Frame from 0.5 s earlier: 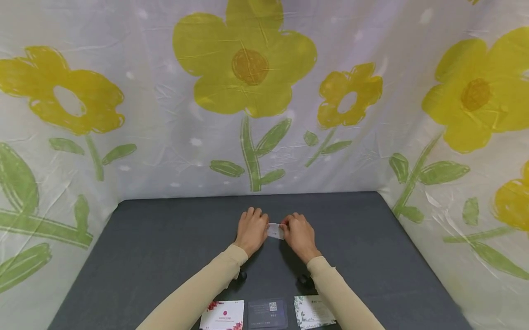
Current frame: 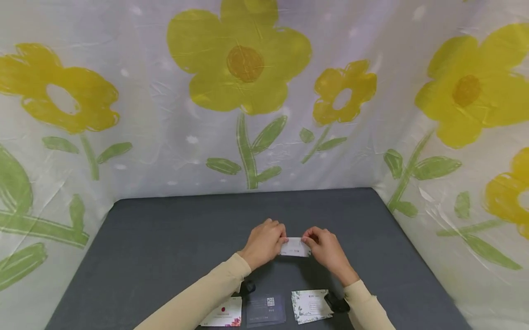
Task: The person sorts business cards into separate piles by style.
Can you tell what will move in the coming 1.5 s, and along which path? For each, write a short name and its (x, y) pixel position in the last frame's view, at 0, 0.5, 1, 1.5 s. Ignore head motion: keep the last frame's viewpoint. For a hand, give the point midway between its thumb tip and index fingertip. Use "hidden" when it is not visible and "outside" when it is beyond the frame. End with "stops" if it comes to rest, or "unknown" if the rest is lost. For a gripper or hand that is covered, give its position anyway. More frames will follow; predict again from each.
white business card with green leaf pattern: (295, 247) (313, 300) (312, 305) hidden
left hand: (281, 241) (298, 290) (297, 291) unknown
right hand: (298, 240) (315, 287) (314, 289) unknown

